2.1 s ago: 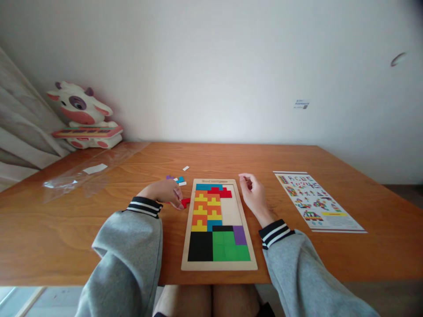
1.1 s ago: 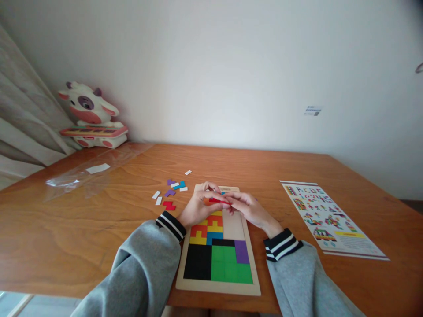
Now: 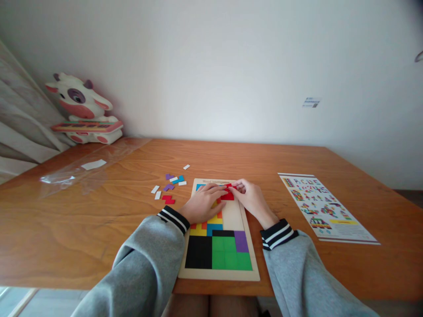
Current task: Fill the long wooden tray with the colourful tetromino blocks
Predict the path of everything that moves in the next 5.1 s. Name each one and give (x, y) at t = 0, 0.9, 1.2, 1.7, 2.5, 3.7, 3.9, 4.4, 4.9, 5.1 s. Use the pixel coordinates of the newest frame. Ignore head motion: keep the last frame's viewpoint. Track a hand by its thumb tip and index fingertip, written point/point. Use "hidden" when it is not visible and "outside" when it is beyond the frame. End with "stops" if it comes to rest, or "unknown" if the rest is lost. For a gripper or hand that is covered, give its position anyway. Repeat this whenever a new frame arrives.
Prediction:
red tetromino block: (229, 187) (228, 189) (228, 188) (229, 188) (230, 187) (218, 186) stops
red tetromino block: (228, 196) (228, 196) (228, 196) (228, 196) (228, 196) (228, 196) (229, 195) (231, 190) (229, 196) (225, 205)
left hand: (225, 203)/(231, 195) (225, 203)/(228, 195) (225, 204)/(230, 199) (225, 204)/(232, 199) (223, 203)/(229, 192) (218, 186)/(214, 194) (218, 188)/(215, 195) (220, 193)/(223, 191) (217, 189)/(215, 194) (217, 190)/(215, 194)
right hand: (231, 187)/(233, 188) (234, 190)/(232, 190) (234, 191)/(234, 190) (234, 191)/(232, 188) (234, 190)/(233, 183) (230, 199)/(230, 190) (231, 198)/(230, 189) (232, 195)/(232, 183) (231, 202)/(230, 191) (228, 214)/(224, 202)

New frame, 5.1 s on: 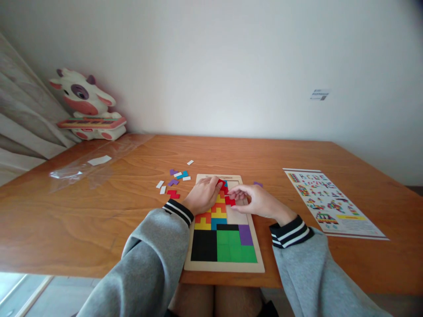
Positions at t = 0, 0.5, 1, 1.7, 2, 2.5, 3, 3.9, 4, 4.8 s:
red tetromino block: (221, 182) (222, 183) (229, 186) (233, 195) (238, 193) (234, 194) (233, 211) stops
left hand: (221, 184)/(219, 189) (222, 185)/(220, 189) (227, 188)/(225, 191) (232, 192)/(228, 199) (230, 186)/(227, 193) (238, 202)/(231, 193) (228, 195)/(228, 194) (229, 205)/(235, 198) (228, 205)/(235, 197) (187, 190)/(190, 183)
right hand: (232, 208)/(228, 197) (231, 208)/(228, 196) (233, 190)/(230, 184) (232, 209)/(227, 188) (235, 207)/(236, 187) (232, 209)/(231, 193) (231, 226)/(229, 207) (234, 205)/(233, 203) (236, 201)/(234, 201) (244, 191)/(240, 187)

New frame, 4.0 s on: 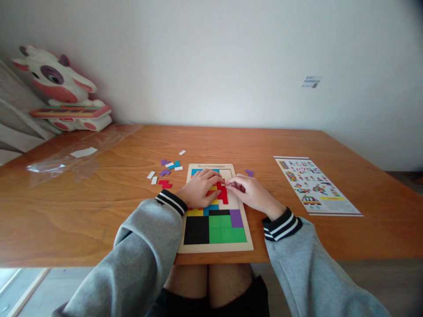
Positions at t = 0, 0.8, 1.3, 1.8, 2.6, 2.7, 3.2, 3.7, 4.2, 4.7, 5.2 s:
purple tetromino block: (165, 173) (165, 173) (165, 173) (165, 173) (165, 173) (165, 173) (165, 173) (165, 173) (165, 173) (168, 173) (176, 160)
left hand: (220, 192)/(226, 185) (178, 179)/(181, 173) (167, 189)/(169, 182) (165, 174)/(167, 169) (168, 175)/(168, 170) (169, 175)/(168, 171) (169, 176)/(170, 173) (168, 176)/(170, 174) (169, 175)/(170, 172) (170, 177)/(169, 171) (178, 166)/(175, 162)
right hand: (227, 188)/(225, 188) (235, 179)/(232, 175) (239, 177)/(236, 175) (248, 169)/(246, 167) (226, 198)/(226, 186) (225, 203)/(225, 187) (224, 204)/(223, 187) (220, 200)/(225, 186) (220, 201)/(223, 189) (227, 185)/(228, 183) (231, 173)/(230, 176)

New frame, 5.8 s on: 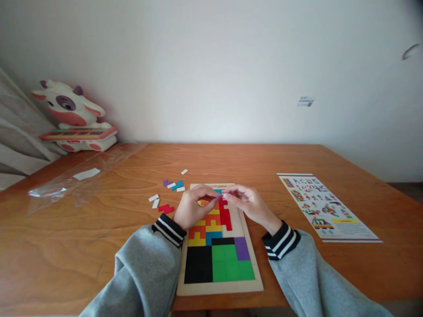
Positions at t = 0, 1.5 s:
purple tetromino block: (219, 196) (226, 231)
left hand: (220, 200)/(219, 199) (221, 215)/(227, 215)
right hand: (225, 197)/(222, 195) (226, 224)/(228, 228)

